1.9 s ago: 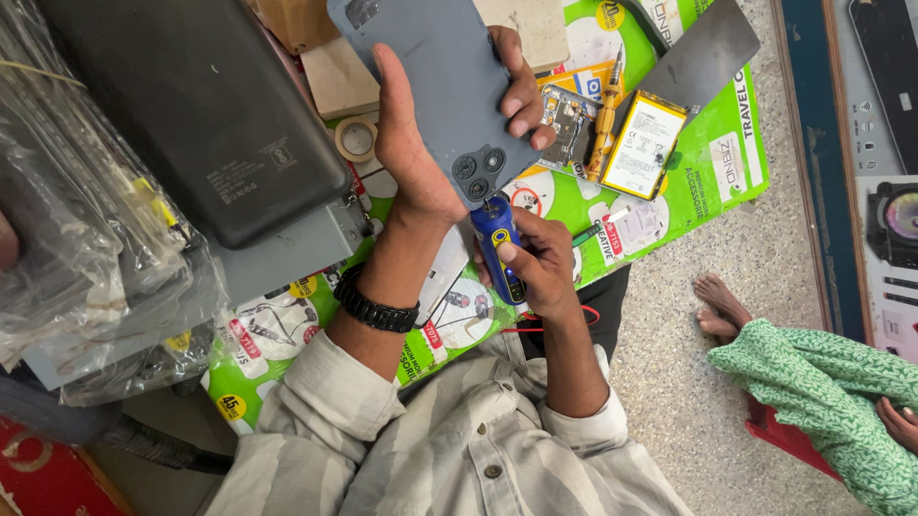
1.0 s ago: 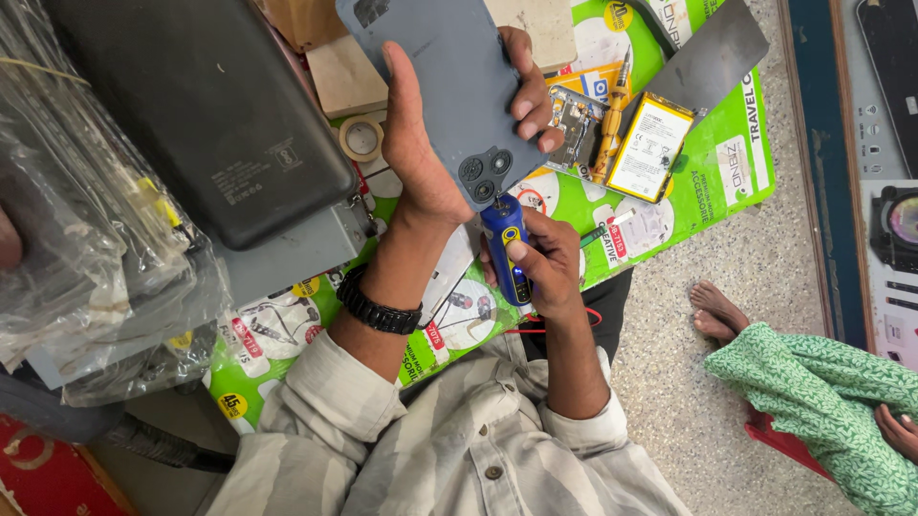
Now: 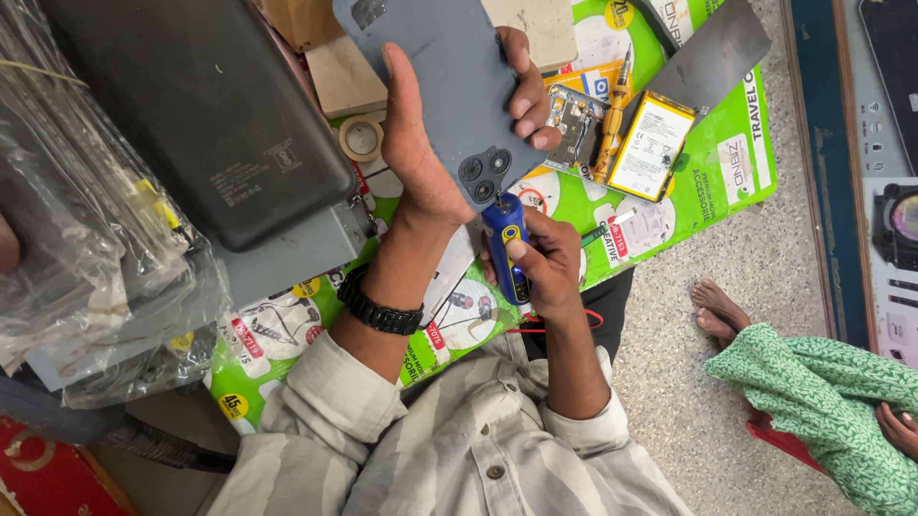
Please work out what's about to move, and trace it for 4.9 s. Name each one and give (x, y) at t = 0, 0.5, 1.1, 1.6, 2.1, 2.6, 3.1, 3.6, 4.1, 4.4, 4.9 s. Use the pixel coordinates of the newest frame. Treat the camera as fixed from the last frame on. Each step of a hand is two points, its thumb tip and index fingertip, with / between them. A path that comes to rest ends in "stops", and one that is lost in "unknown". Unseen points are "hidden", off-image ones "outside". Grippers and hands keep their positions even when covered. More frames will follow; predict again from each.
left hand: (376, 49)/(507, 83) (373, 47)/(506, 83) (378, 47)/(511, 79) (384, 42)/(514, 85) (382, 40)/(514, 90) (384, 43)/(513, 91) (380, 42)/(507, 90) (379, 35)/(508, 90) (373, 35)/(505, 93) (391, 38)/(519, 92) (388, 33)/(516, 94)

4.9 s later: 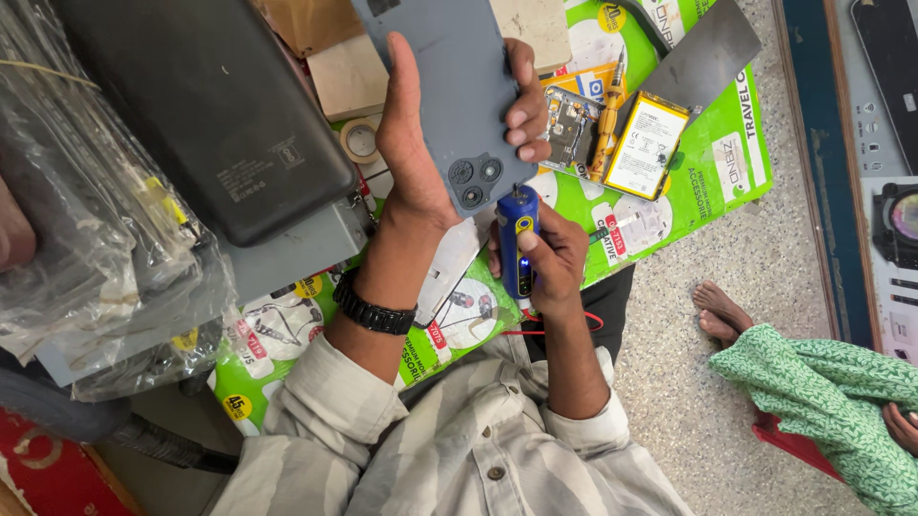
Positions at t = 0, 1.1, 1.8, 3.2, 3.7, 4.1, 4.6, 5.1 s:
gray-blue phone back cover: (452, 83) (454, 85) (451, 82) (477, 88) (607, 125) (627, 76) (636, 108) (620, 73)
blue electric glue remover tool: (519, 242) (520, 242) (521, 242) (576, 228) (604, 228) (575, 226) (531, 229) (529, 228)
left hand: (384, 36)/(511, 93) (382, 41)/(513, 97) (380, 39)/(514, 96) (422, 35)/(540, 106) (581, 157)/(595, 151) (555, 92)/(555, 120) (574, 107)/(547, 142) (572, 112)/(531, 166)
right hand: (522, 236)/(499, 225) (525, 234)/(502, 218) (526, 233)/(504, 220) (602, 215)/(572, 182) (584, 207)/(626, 187) (593, 210)/(582, 176) (532, 222)/(520, 183) (530, 219)/(519, 181)

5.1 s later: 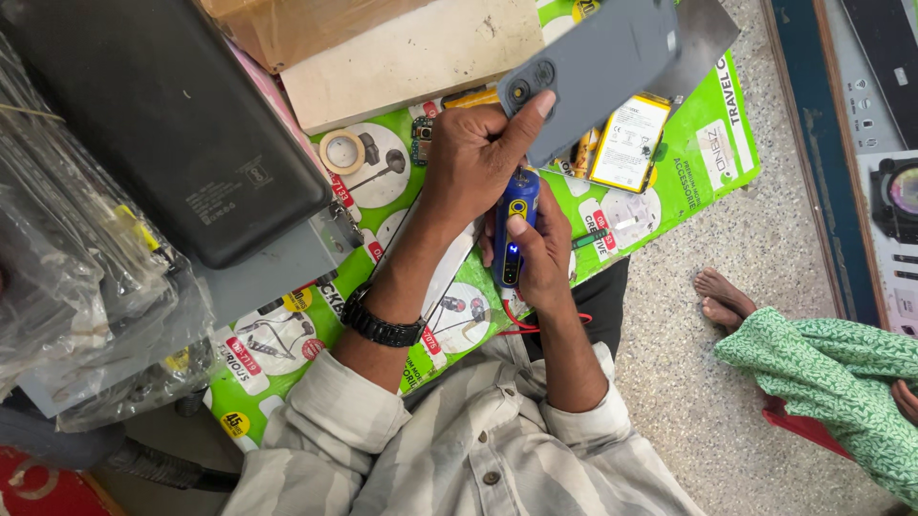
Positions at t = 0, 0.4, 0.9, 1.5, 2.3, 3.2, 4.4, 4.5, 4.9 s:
gray-blue phone back cover: (592, 69) (589, 79) (608, 92) (605, 90) (613, 95) (615, 102) (604, 107) stops
left hand: (547, 111)/(512, 167) (527, 92)/(501, 131) (549, 113)/(507, 146) (545, 112)/(512, 150) (552, 120)/(508, 153) (552, 121)/(514, 154) (541, 118)/(493, 169) stops

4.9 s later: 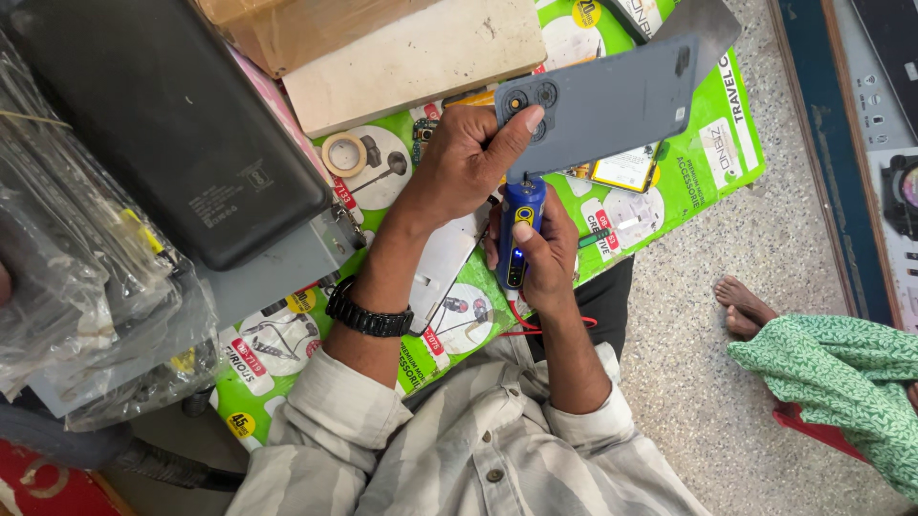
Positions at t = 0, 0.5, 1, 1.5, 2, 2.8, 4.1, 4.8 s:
gray-blue phone back cover: (597, 105) (594, 105) (593, 105) (591, 109) (590, 109) (581, 108) (580, 109) (573, 113)
blue electric glue remover tool: (519, 232) (521, 232) (517, 232) (514, 233) (525, 233) (528, 231) (537, 228) (551, 222)
left hand: (534, 119)/(484, 171) (529, 118)/(480, 170) (528, 115)/(477, 166) (530, 119)/(482, 170) (526, 120)/(478, 170) (521, 121)/(478, 170) (518, 121)/(479, 172) (513, 123)/(504, 168)
right hand: (520, 226)/(507, 195) (524, 225)/(508, 193) (519, 224)/(505, 194) (516, 226)/(503, 195) (531, 223)/(512, 193) (533, 223)/(515, 191) (543, 221)/(527, 193) (562, 211)/(542, 191)

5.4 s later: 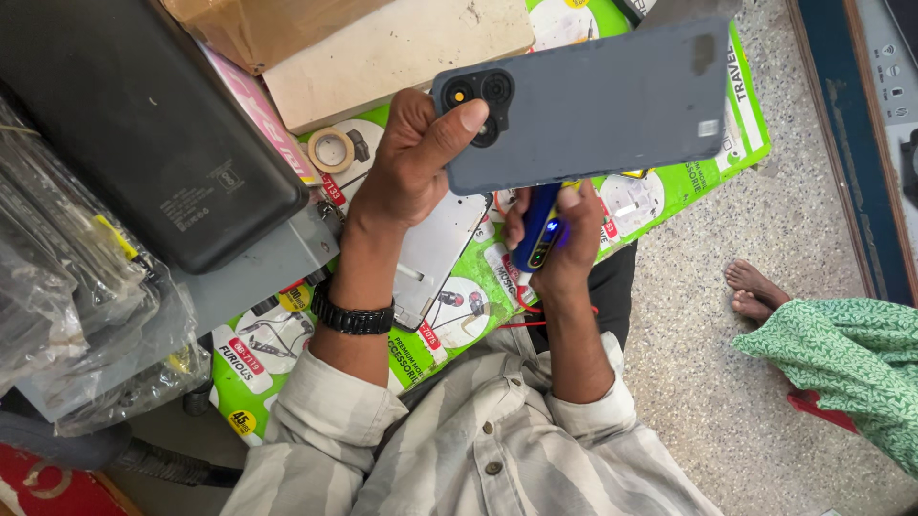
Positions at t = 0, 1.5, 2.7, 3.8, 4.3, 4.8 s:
gray-blue phone back cover: (582, 109) (558, 82) (565, 101) (552, 97) (562, 102) (547, 100)
left hand: (476, 115)/(456, 166) (521, 114)/(519, 129) (524, 127)/(518, 153) (515, 124)/(515, 145) (523, 135)/(516, 147) (519, 135)/(511, 141)
right hand: (568, 194)/(541, 182) (539, 206)/(515, 156) (537, 205)/(520, 172) (537, 201)/(519, 165) stops

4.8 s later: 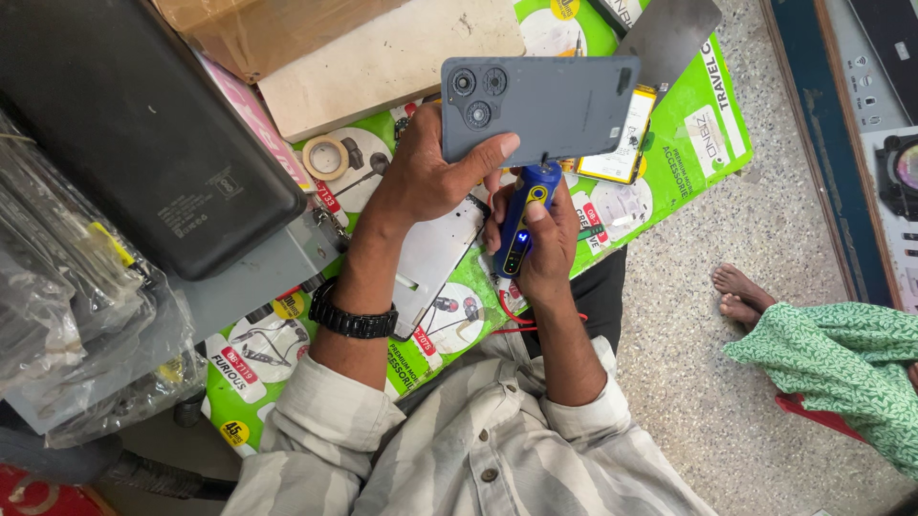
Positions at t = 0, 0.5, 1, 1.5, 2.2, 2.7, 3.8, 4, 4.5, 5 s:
gray-blue phone back cover: (539, 109) (536, 107) (536, 109) (535, 109) (535, 106) (528, 103) (537, 109) (543, 113) (543, 113) (517, 108)
left hand: (513, 143)/(505, 149) (510, 142)/(502, 149) (513, 144)/(505, 154) (509, 147)/(502, 153) (510, 144)/(501, 154) (506, 142)/(496, 150) (510, 146)/(501, 155) (509, 146)/(507, 147) (508, 149)/(506, 150) (490, 143)/(479, 150)
right hand: (537, 205)/(516, 171) (546, 203)/(524, 169) (548, 202)/(526, 173) (549, 202)/(527, 173) (555, 198)/(528, 169) (566, 192)/(540, 175) (548, 202)/(522, 172) (529, 208)/(507, 179) (529, 207)/(509, 183) (554, 199)/(527, 172)

